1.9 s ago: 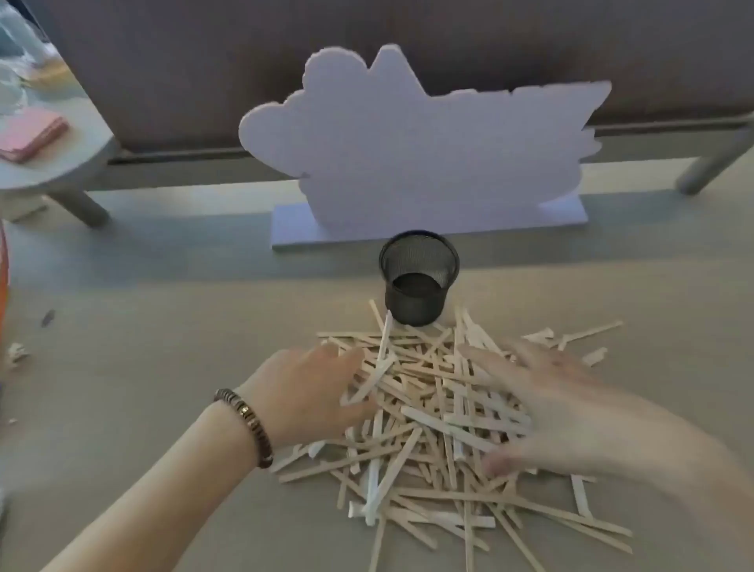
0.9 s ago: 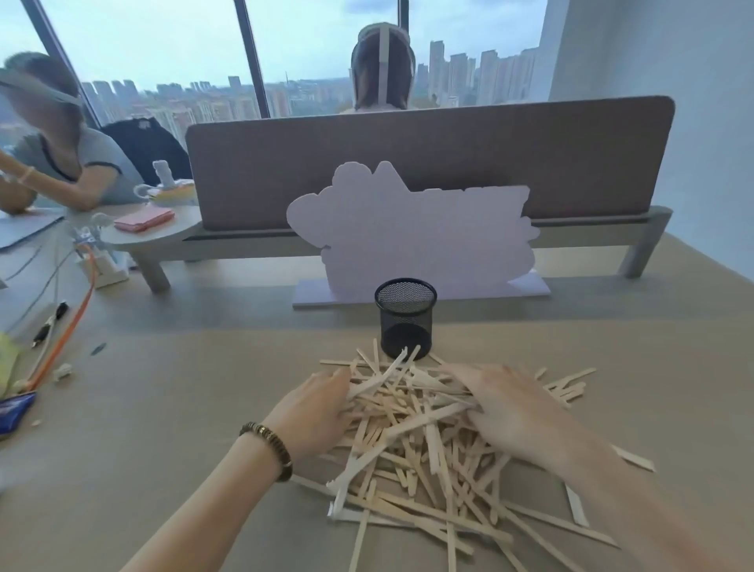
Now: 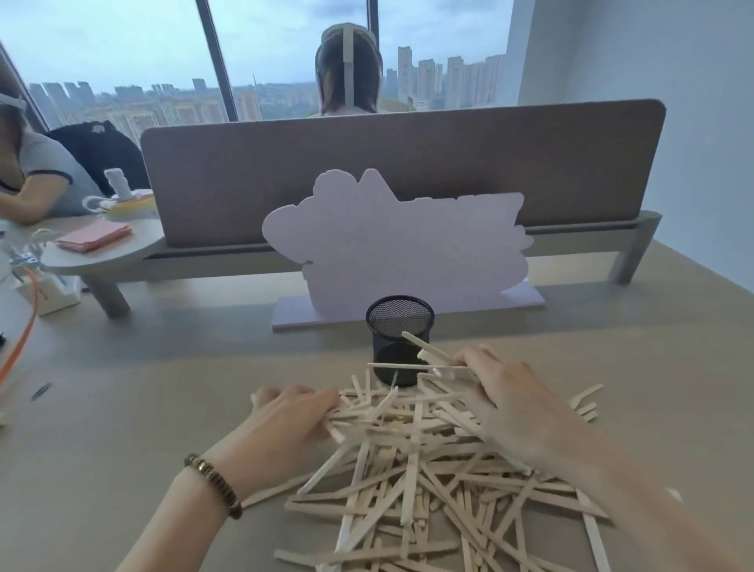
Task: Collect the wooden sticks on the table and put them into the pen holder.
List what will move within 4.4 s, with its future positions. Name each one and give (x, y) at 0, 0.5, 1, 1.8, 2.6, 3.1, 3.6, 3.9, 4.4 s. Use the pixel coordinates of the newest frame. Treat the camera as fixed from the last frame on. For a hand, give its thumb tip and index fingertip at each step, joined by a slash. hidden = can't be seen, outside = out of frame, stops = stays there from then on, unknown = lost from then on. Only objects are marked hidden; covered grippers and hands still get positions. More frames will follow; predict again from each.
bunch of wooden sticks: (342, 413) (349, 369) (339, 348) (350, 356) (337, 388) (334, 379) (331, 383) (328, 393) (304, 388)
bunch of wooden sticks: (454, 368) (452, 341) (493, 330) (478, 371) (450, 379) (455, 389) (459, 381) (468, 390) (492, 416)
left hand: (339, 421)/(331, 422) (355, 390)/(335, 408) (345, 361)/(320, 396) (383, 365)/(355, 378) (374, 376)/(344, 406) (355, 373)/(355, 402) (352, 368)/(350, 390) (358, 371)/(348, 422) (337, 359)/(303, 414)
right hand: (459, 379)/(445, 379) (449, 357)/(465, 387) (478, 336)/(483, 393) (450, 366)/(464, 431) (429, 389)/(444, 411) (432, 386)/(442, 415) (428, 383)/(424, 382) (431, 381)/(458, 426) (460, 356)/(495, 428)

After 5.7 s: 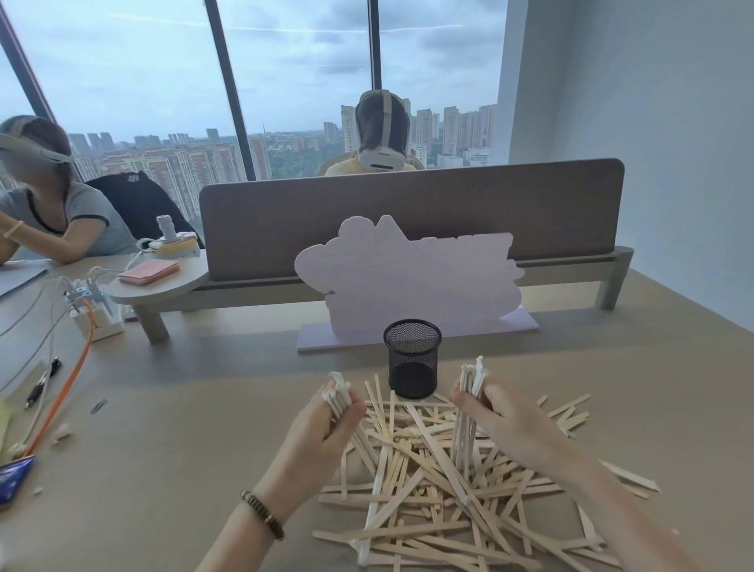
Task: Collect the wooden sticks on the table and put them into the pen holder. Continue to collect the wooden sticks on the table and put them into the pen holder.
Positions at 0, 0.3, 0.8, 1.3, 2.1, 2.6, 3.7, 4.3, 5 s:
bunch of wooden sticks: (345, 410) (340, 375) (375, 309) (402, 328) stops
bunch of wooden sticks: (468, 413) (485, 369) (452, 296) (419, 328) stops
bunch of wooden sticks: hidden hidden hidden hidden (378, 405) (395, 405) (363, 363) (389, 399) (387, 407)
bunch of wooden sticks: hidden hidden hidden hidden (456, 413) (441, 420) (470, 333) (476, 374) (469, 363)
left hand: (361, 402)/(360, 420) (340, 356)/(343, 362) (373, 289)/(373, 298) (379, 334)/(359, 323) (426, 442)/(384, 403) (412, 434)/(388, 383) (381, 363)/(387, 371) (405, 401)/(409, 412) (413, 403)/(390, 434)
right hand: (453, 387)/(479, 411) (480, 346)/(483, 363) (452, 276)/(455, 286) (452, 307)/(451, 310) (460, 442)/(454, 417) (455, 424)/(440, 429) (451, 336)/(473, 374) (444, 351)/(461, 374) (434, 331)/(459, 369)

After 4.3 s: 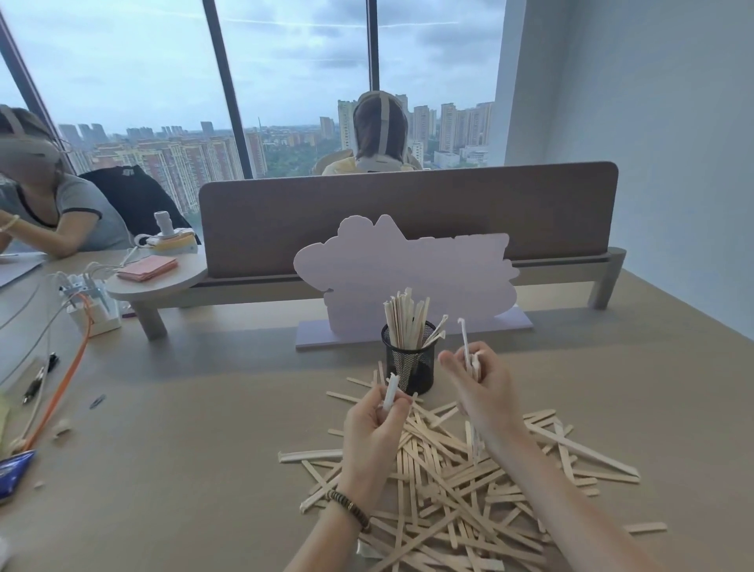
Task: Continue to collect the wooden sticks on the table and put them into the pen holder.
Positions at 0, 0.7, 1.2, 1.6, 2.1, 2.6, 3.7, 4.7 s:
bunch of wooden sticks: (388, 395) (386, 403) (377, 409) (390, 405) (377, 395) (367, 381) (376, 312) (387, 317)
bunch of wooden sticks: (472, 372) (466, 361) (451, 387) (447, 397) (453, 390) (467, 375) (433, 315) (416, 324)
left hand: (403, 397)/(407, 408) (411, 399)/(389, 429) (408, 388)/(397, 427) (421, 391)/(394, 432) (377, 397)/(400, 404) (371, 374)/(369, 374) (379, 302)/(373, 316) (381, 321)/(379, 297)
right hand: (441, 349)/(457, 371) (433, 329)/(456, 367) (419, 361)/(448, 402) (422, 357)/(430, 393) (450, 361)/(435, 381) (456, 361)/(466, 387) (429, 299)/(429, 301) (415, 308)/(421, 288)

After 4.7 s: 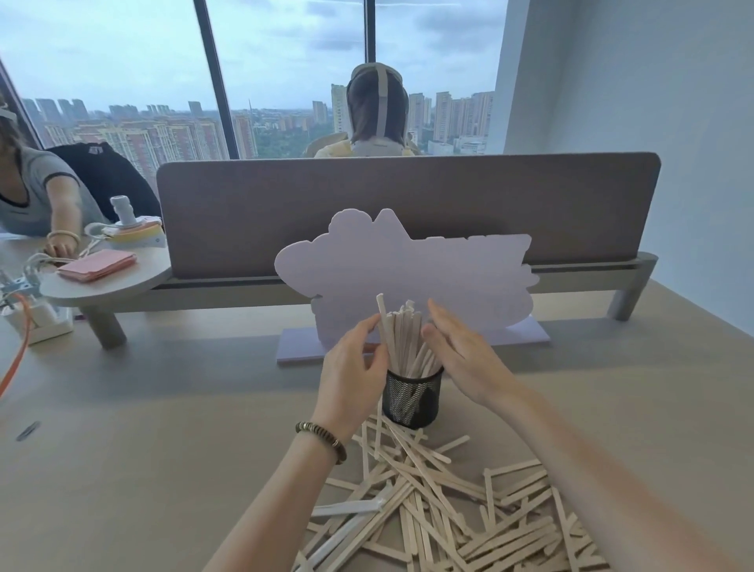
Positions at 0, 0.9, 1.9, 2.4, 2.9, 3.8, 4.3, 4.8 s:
bunch of wooden sticks: hidden (372, 494) (354, 459) (344, 442) (319, 425) (357, 440) (370, 464) (357, 484)
bunch of wooden sticks: hidden (486, 526) (468, 478) (458, 451) (477, 442) (504, 471) (504, 482) (486, 474)
left hand: (381, 341)/(378, 311) (369, 533)/(376, 461) (340, 464)/(338, 480) (369, 442)/(330, 480) (361, 414)/(325, 472) (393, 423)/(379, 470) (409, 438)/(388, 490) (355, 457)/(375, 461)
right hand: (423, 327)/(428, 299) outside/(449, 471) (470, 489)/(463, 488) (456, 462)/(484, 498) (454, 440)/(512, 499) (482, 433)/(497, 490) (475, 432)/(474, 483) (474, 442)/(451, 458)

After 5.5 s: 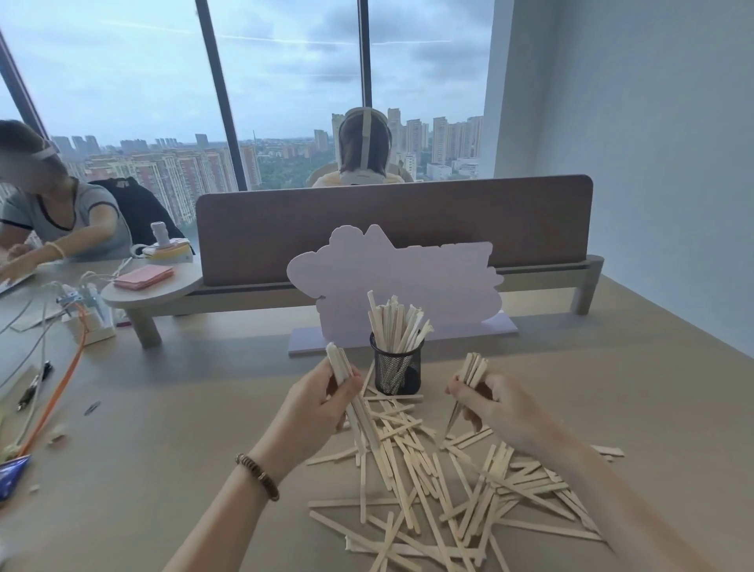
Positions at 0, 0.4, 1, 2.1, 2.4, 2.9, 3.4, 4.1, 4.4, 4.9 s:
bunch of wooden sticks: (352, 395) (359, 322) (370, 318) hidden hidden hidden hidden hidden hidden hidden
bunch of wooden sticks: (467, 387) (447, 326) (422, 319) hidden hidden hidden hidden hidden hidden hidden
bunch of wooden sticks: hidden hidden hidden hidden hidden (388, 452) (387, 450) (399, 468) (396, 430) (387, 411)
bunch of wooden sticks: hidden hidden hidden hidden hidden (477, 459) (462, 446) (457, 442) (454, 409) (451, 391)
left hand: (358, 377)/(359, 384) (361, 308)/(362, 317) (381, 318)/(372, 319) (361, 449)/(386, 408) (382, 501)/(396, 424) (384, 476)/(391, 422) (363, 442)/(384, 427) (374, 443)/(377, 442) (367, 423)/(367, 431) (385, 416)/(355, 433)
right hand: (450, 382)/(452, 398) (443, 317)/(447, 325) (408, 321)/(424, 310) (484, 466)/(465, 394) (544, 542)/(502, 435) (491, 461)/(473, 428) (475, 456)/(470, 442) (476, 445)/(480, 446) (467, 420)/(479, 432) (454, 402)/(469, 423)

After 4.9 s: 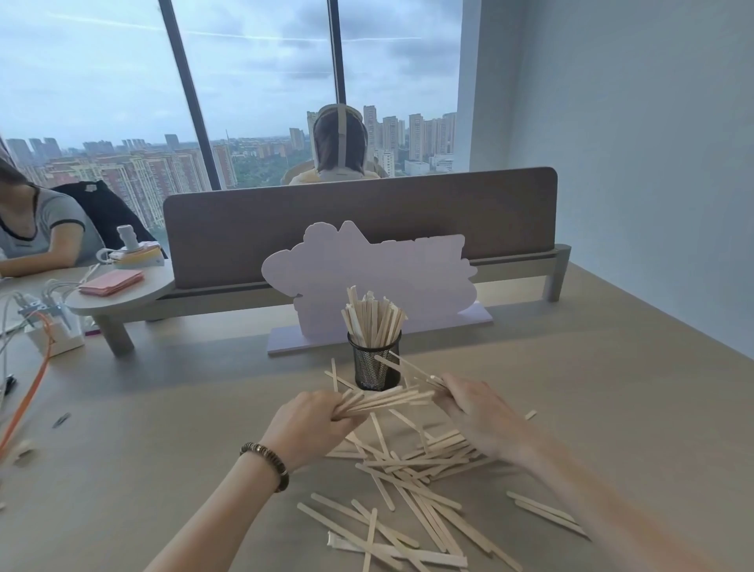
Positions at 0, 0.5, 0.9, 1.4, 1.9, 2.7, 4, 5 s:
bunch of wooden sticks: (365, 403) (350, 382) (324, 357) (348, 389) (343, 396) (340, 392) (331, 387) (323, 328)
bunch of wooden sticks: (426, 380) (427, 387) (449, 343) (443, 387) (444, 393) (442, 374) (424, 395) (429, 308)
left hand: (364, 408)/(334, 427) (349, 393)/(357, 403) (338, 370)/(332, 391) (365, 375)/(347, 413) (364, 377)/(340, 417) (360, 377)/(342, 419) (345, 380)/(337, 397) (312, 310)/(314, 323)
right hand: (430, 390)/(444, 410) (437, 397)/(436, 412) (428, 356)/(458, 388) (414, 363)/(438, 406) (418, 362)/(434, 409) (405, 367)/(427, 396) (414, 362)/(411, 379) (430, 284)/(431, 301)

